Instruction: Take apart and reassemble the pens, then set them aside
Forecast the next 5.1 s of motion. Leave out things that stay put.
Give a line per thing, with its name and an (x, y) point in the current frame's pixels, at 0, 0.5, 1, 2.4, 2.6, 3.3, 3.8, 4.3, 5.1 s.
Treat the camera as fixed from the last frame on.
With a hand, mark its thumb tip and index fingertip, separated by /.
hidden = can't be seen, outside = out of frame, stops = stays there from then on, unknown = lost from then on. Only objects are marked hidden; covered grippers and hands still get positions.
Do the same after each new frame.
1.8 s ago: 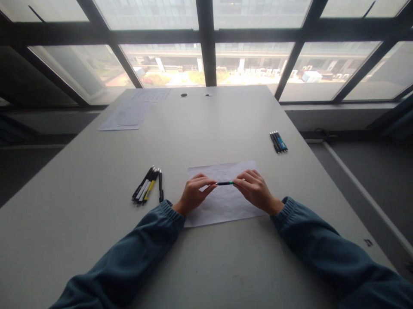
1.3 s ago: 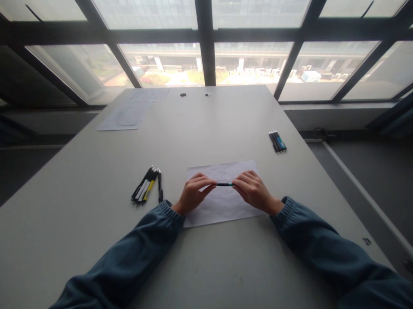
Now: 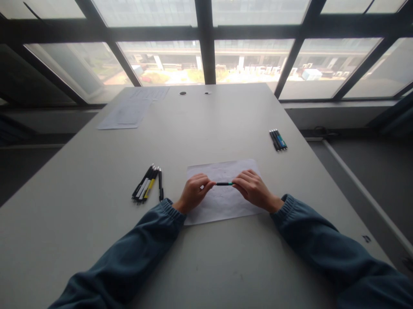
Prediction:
teal and black pen: (232, 184) (232, 183) (231, 183) (231, 183) (231, 184) (231, 184) (230, 182) (234, 177) (257, 173)
left hand: (216, 183)/(209, 190) (217, 186)/(215, 184) (219, 190)/(213, 179) (214, 184)/(213, 184) (213, 182)/(211, 192) (217, 187)/(217, 185) (214, 184)/(214, 183) (218, 190)/(218, 192) (214, 183)/(218, 178)
right hand: (233, 186)/(233, 186) (233, 186)/(233, 185) (233, 186)/(233, 185) (233, 187)/(232, 185) (233, 187)/(232, 186) (234, 186)/(233, 187) (236, 182)/(235, 182) (257, 160)/(239, 171) (257, 156)/(254, 162)

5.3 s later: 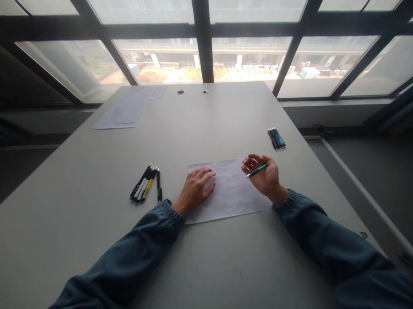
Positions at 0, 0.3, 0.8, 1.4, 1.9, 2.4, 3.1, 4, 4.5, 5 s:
teal and black pen: (258, 169) (251, 164) (258, 168) (248, 169) (247, 169) (250, 169) (233, 181) (223, 175) (226, 182) (290, 133)
left hand: (214, 184)/(217, 175) (215, 186)/(220, 177) (217, 190)/(222, 177) (218, 190)/(223, 177) (218, 189)/(222, 177) (217, 189)/(223, 177) (218, 187)/(218, 185) (210, 177)/(209, 175) (209, 181)/(209, 177) (205, 177)/(205, 170)
right hand: (263, 152)/(253, 158) (263, 151)/(245, 160) (240, 165)/(242, 167) (235, 170)/(239, 173) (234, 171)/(238, 173) (234, 169)/(239, 172) (241, 174)/(229, 179) (240, 172)/(238, 175) (242, 187)/(241, 190) (295, 146)/(292, 149)

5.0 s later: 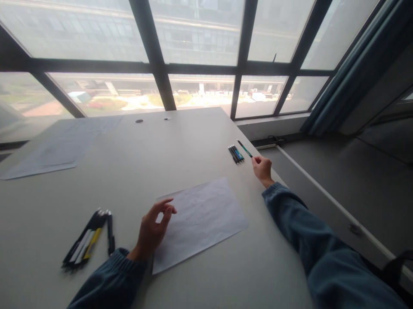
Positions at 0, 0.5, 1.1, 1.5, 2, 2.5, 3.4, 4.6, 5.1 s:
left hand: (171, 210)/(170, 201) (172, 210)/(172, 202) (174, 211)/(176, 205) (175, 210)/(177, 206) (176, 211)/(179, 208) (176, 212)/(180, 208) (176, 212)/(181, 209) (182, 215)/(185, 210) (180, 216)/(185, 210)
right hand: (252, 159)/(251, 162) (248, 159)/(249, 162) (248, 161)/(248, 164) (248, 161)/(248, 163) (247, 161)/(247, 164) (247, 161)/(247, 163) (248, 161)/(247, 164) (215, 201)/(211, 199) (215, 201)/(211, 199)

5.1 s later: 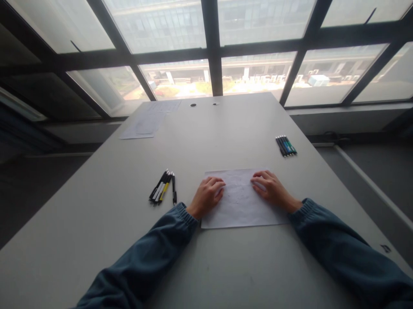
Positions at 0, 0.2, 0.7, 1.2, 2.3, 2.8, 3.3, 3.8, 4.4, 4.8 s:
black pen with clip: (174, 190) (174, 190) (174, 191) (177, 187) (235, 182) (240, 179) stops
left hand: (222, 190)/(227, 186) (213, 184)/(216, 178) (176, 180)/(172, 182) (180, 183)/(179, 181) (234, 185)/(232, 181) (224, 183)/(224, 178) stops
right hand: (255, 186)/(251, 183) (255, 186)/(251, 183) (255, 186)/(251, 183) (256, 186)/(251, 183) (253, 183)/(252, 180) (258, 179)/(257, 179) stops

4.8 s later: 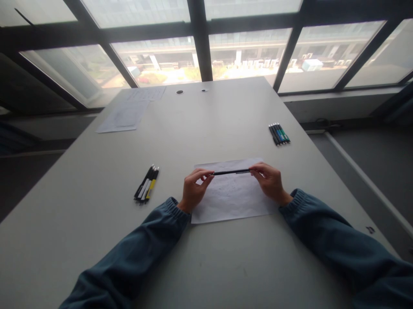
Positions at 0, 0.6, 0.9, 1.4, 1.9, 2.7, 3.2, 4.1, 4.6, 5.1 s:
left hand: (213, 176)/(214, 173) (213, 177)/(214, 173) (213, 177)/(214, 174) (213, 177)/(214, 175) (213, 177)/(214, 176) (213, 177)/(213, 179) (213, 177)/(213, 180) (213, 176)/(213, 182) stops
right hand: (252, 171)/(250, 171) (252, 171)/(250, 172) (251, 171)/(250, 172) (252, 171)/(250, 172) (252, 171)/(250, 173) (252, 172)/(251, 174) (252, 172)/(251, 175) (252, 172)/(251, 176) stops

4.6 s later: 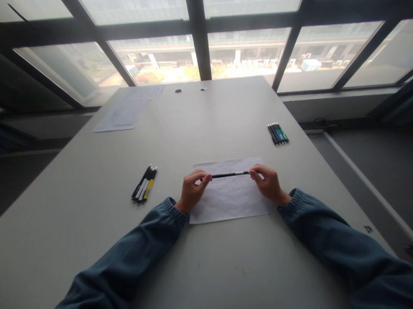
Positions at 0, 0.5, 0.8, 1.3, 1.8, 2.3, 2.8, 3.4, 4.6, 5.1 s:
left hand: (211, 176)/(211, 182) (211, 176)/(211, 183) (210, 176)/(211, 184) (210, 175)/(212, 184) (210, 175)/(211, 186) (210, 175)/(211, 187) (209, 175)/(211, 188) (209, 176)/(210, 189) (211, 177)/(211, 185) (215, 182)/(214, 172)

